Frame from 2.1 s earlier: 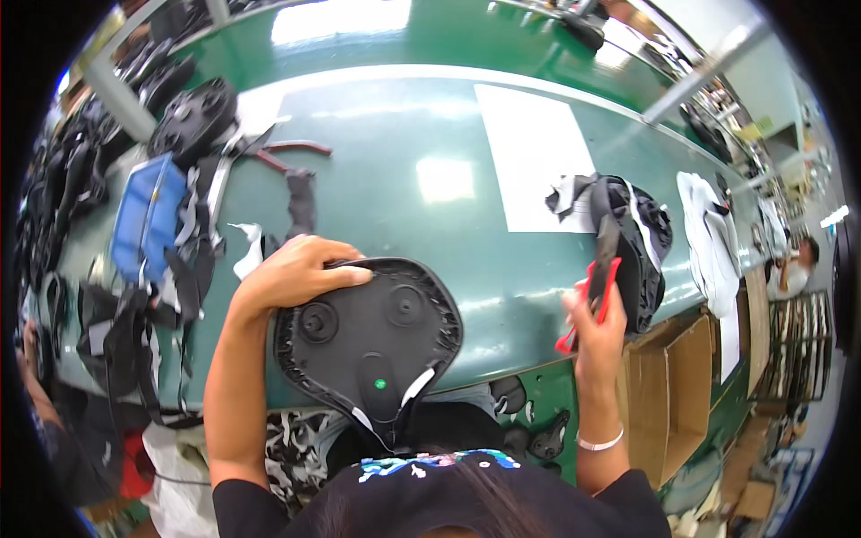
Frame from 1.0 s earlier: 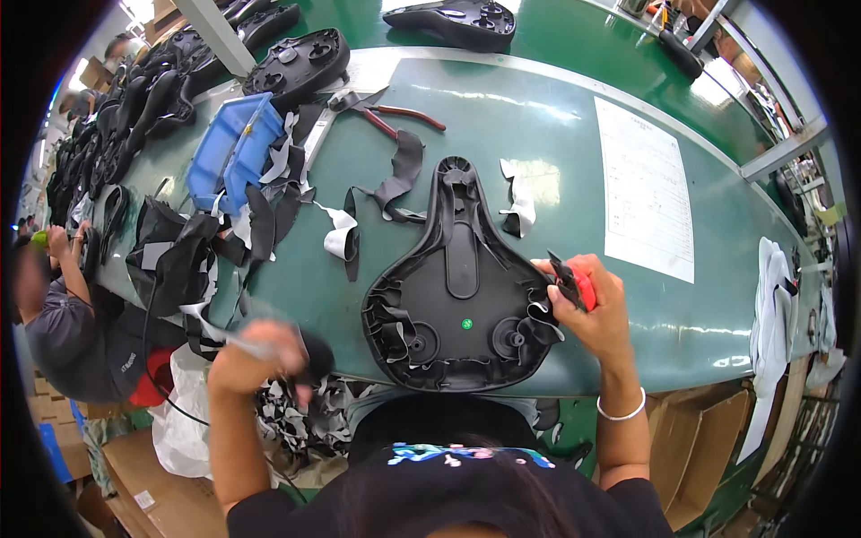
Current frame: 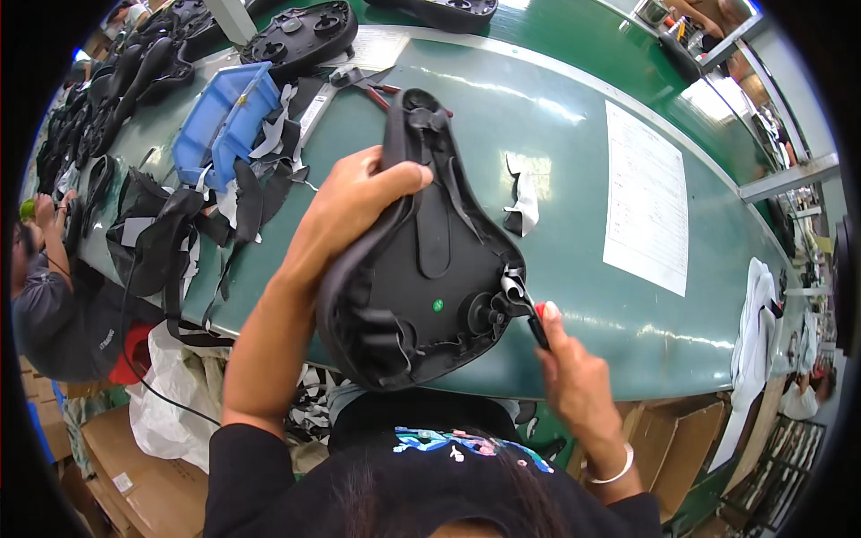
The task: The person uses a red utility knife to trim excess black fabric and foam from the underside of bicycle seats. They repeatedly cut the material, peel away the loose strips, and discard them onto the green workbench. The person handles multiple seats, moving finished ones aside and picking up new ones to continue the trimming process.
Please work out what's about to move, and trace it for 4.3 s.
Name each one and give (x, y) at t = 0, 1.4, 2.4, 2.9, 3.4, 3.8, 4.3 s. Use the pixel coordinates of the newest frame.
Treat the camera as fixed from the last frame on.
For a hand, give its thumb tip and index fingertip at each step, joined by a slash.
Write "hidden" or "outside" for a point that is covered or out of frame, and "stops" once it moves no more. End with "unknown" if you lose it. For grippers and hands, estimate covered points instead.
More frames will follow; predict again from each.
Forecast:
red utility knife: (537, 323) (516, 328) (549, 250) (541, 337) (543, 405) (578, 346) (656, 233)
black bicycle seat: (420, 269) (407, 304) (435, 296) (403, 357) (432, 385) (442, 340) outside
black and white fabric strip: hidden (417, 203) (389, 210) (423, 280) (379, 240) (383, 194) (383, 194)
left hand: (425, 172)/(418, 181) (422, 167)/(444, 182) (378, 189)/(400, 172) (413, 235)/(412, 250) (259, 135)/(274, 184) (452, 274)/(421, 268) (462, 206)/(509, 170)
right hand: (542, 358)/(548, 305) (537, 363)/(529, 312) (583, 270)/(553, 233) (565, 372)/(545, 326) (530, 436)/(552, 392) (576, 356)/(577, 339) (640, 233)/(647, 227)

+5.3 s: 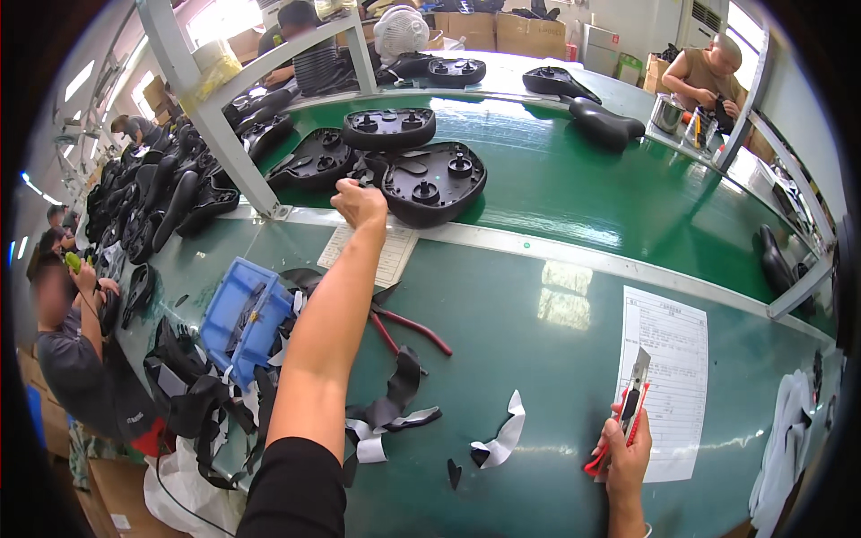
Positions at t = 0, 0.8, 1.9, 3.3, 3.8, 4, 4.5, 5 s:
red utility knife: (626, 413) (618, 410) (628, 393) (644, 207) outside (572, 523) (522, 536) (547, 465)
black bicycle seat: (428, 182) (362, 174) (362, 174) (362, 174) (362, 174) hidden hidden hidden
black bicycle seat: (605, 125) (605, 125) (605, 125) (517, 207) (467, 513) (425, 528) outside outside
black and white fabric scrap: (502, 434) (543, 444) hidden hidden hidden hidden hidden hidden
left hand: (368, 186)/(351, 178) (510, 470)/(517, 447) (580, 466)/(574, 460) (539, 371)/(549, 370) (444, 421)/(454, 399) (421, 432)/(432, 413) (416, 456)/(419, 432) (350, 499)/(333, 456)
right hand: (613, 418)/(615, 407) (607, 413)/(610, 400) (623, 389)/(622, 384) (616, 206)/(617, 187) outside/(512, 530) (561, 535)/(581, 510) outside/(533, 528) (525, 488)/(555, 444)

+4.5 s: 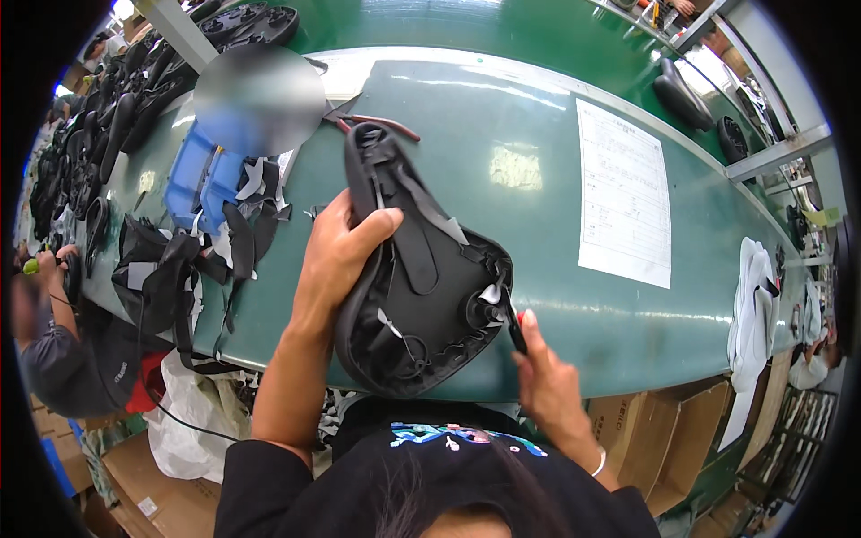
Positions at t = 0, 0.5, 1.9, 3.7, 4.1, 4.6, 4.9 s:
red utility knife: (517, 330) (527, 227) (503, 306) (526, 210) (532, 378) (574, 243) (610, 111)
black bicycle seat: (417, 276) (392, 313) (399, 273) (422, 287) (431, 298) (441, 288) (384, 4)
black and white fabric strip: hidden (496, 271) (338, 150) (335, 209) stops
left hand: (395, 213)/(393, 205) (332, 290)/(308, 257) (367, 134)/(384, 162) (445, 298)/(442, 256) (392, 272)/(378, 282) (401, 215)/(392, 228) (434, 143)/(405, 120)
right hand: (519, 360)/(527, 313) (511, 256)/(531, 204) (521, 334)/(511, 287) (501, 244)/(537, 190) (540, 403)/(535, 359) (563, 257)/(572, 231) (595, 112)/(602, 100)

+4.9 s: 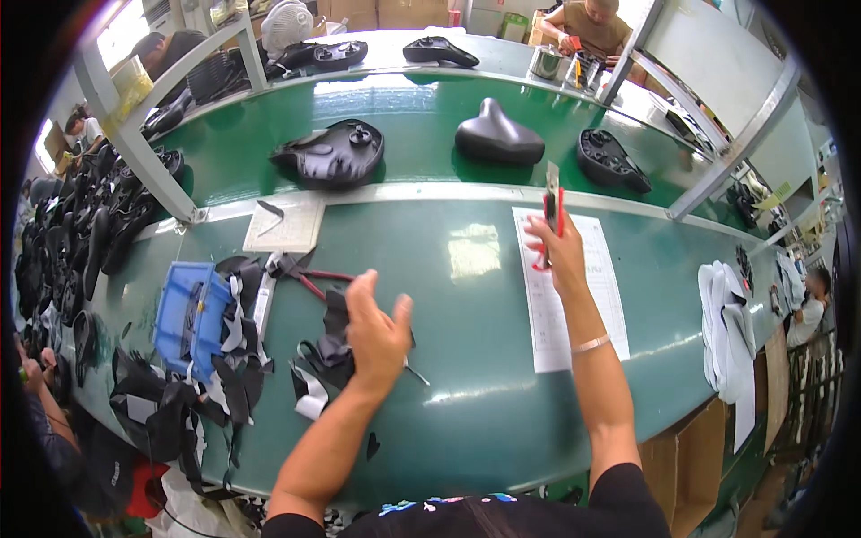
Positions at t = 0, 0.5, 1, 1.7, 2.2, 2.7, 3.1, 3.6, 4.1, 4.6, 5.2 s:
red utility knife: (553, 215) (481, 194) (602, 171) (548, 366) (490, 417) (466, 383) (463, 394) (483, 431) (492, 427) (500, 426) (500, 375)
black bicycle seat: (334, 155) (342, 98) (342, 98) (342, 98) hidden hidden hidden hidden hidden hidden hidden
black bicycle seat: (498, 137) (479, 141) (438, 299) (414, 362) (388, 408) (381, 444) (387, 449) (388, 451) (387, 453) (416, 435) (408, 429)
black bicycle seat: (612, 160) (612, 160) (599, 154) (540, 251) stops
black and white fabric strip: hidden hidden hidden hidden hidden (430, 401) (430, 398) (357, 369) (285, 363) (344, 352) (344, 352)
left hand: (396, 293)/(368, 273) (370, 290)/(380, 270) (385, 295)/(376, 259) (382, 311)/(396, 297) (373, 355)/(379, 340) (336, 418)/(320, 391) (433, 408)/(424, 391) (385, 367)/(400, 377) (276, 348)/(294, 372) (403, 373)/(391, 376) (386, 390)/(367, 372)
right hand: (539, 221)/(544, 205) (477, 204)/(481, 192) (592, 160)/(594, 163) (545, 374)/(548, 343) (509, 440)/(493, 409) (464, 401)/(478, 354) (467, 423)/(473, 373) (507, 450)/(490, 417) (503, 445)/(494, 411) (513, 448)/(501, 414) (484, 402)/(494, 368)

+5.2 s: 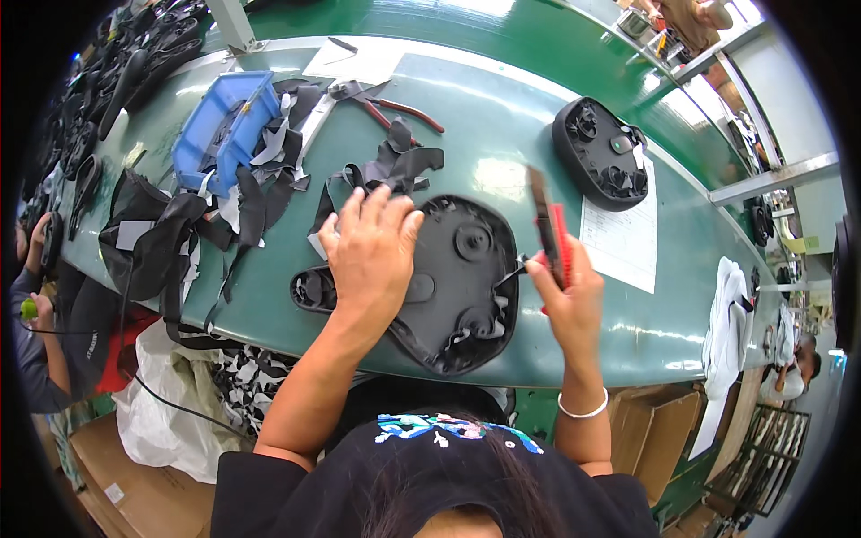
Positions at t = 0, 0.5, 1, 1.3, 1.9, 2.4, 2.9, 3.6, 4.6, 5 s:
red utility knife: (552, 242) (531, 280) (534, 251) (542, 320) (540, 362) (626, 309) (633, 207) (545, 287) (548, 288) (557, 240)
black bicycle seat: (437, 282) (433, 274) (459, 315) (445, 330) (445, 334) (425, 12) outside outside hidden hidden
black bicycle seat: (600, 153) (600, 153) (600, 153) (600, 153) (600, 153) (600, 153) (604, 141) (438, 271) (404, 296) (431, 310)
black and white fabric strip: (336, 199) (336, 199) (336, 199) (336, 199) (336, 199) (334, 225) hidden hidden hidden hidden
black and white fabric strip: (404, 164) (404, 164) (404, 164) (404, 164) (404, 164) (411, 192) hidden hidden hidden hidden
black and white fabric strip: (513, 273) (495, 244) (427, 236) (381, 233) (403, 165) (391, 212) hidden hidden hidden hidden
left hand: (431, 225)/(413, 204) (499, 244)/(487, 240) (396, 202)/(410, 213) (343, 193)/(351, 181) (356, 174)/(360, 200) (408, 206)/(400, 186) (370, 322)/(368, 303) (414, 183)/(423, 193) (366, 221)/(360, 214) (394, 253)/(374, 216)
right hand: (529, 266)/(546, 234) (538, 299)/(540, 258) (555, 271)/(536, 236) (564, 345)/(547, 305) (538, 376)/(554, 339) (614, 304)/(627, 291) (628, 181)/(636, 191) (526, 292)/(541, 269) (513, 323)/(542, 275) (531, 262)/(541, 235)

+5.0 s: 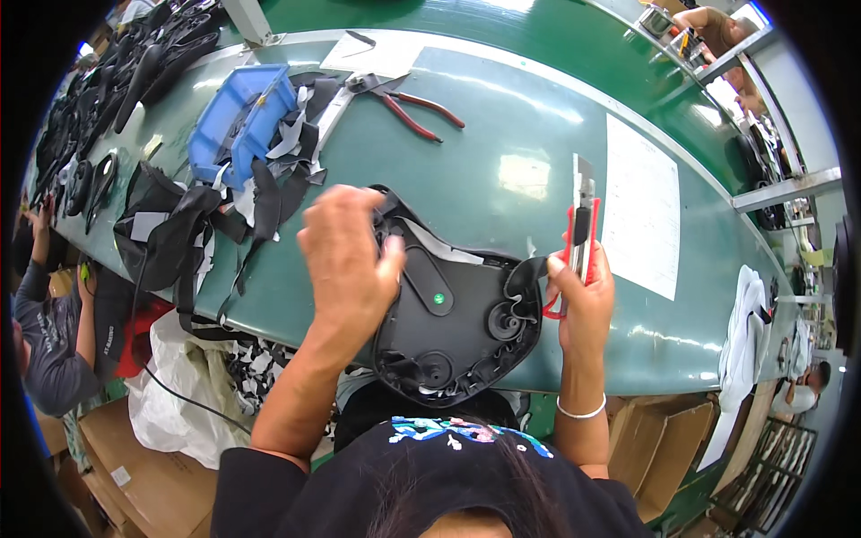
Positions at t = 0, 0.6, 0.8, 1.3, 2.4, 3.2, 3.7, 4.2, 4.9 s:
red utility knife: (579, 242) (540, 307) (544, 364) (538, 283) (552, 257) (584, 299) (539, 372) (671, 199) (626, 208)
black bicycle seat: (447, 309) (457, 315) (467, 316) (437, 287) (446, 242) (479, 299) (516, 301) (470, 301) (591, 57)
black and white fabric strip: (527, 276) (494, 283) (456, 239) hidden (412, 186) (393, 149) stops
small black fabric scrap: hidden hidden hidden hidden hidden hidden (559, 296) (639, 218) (662, 214)
left hand: (410, 250)/(390, 212) (489, 296)/(458, 310) (446, 216)/(437, 253) (526, 237)/(497, 250) (423, 136)/(428, 170) (440, 348)/(424, 317) (487, 353)/(440, 281) (401, 325)/(403, 270) (602, 161)/(596, 163)
right hand: (551, 264)/(562, 236) (559, 346)/(559, 298) (547, 394)/(560, 350) (549, 319)/(546, 276) (574, 292)/(560, 250) (591, 317)/(585, 268) (531, 388)/(551, 346) (644, 209)/(656, 197) (598, 236)/(631, 226)

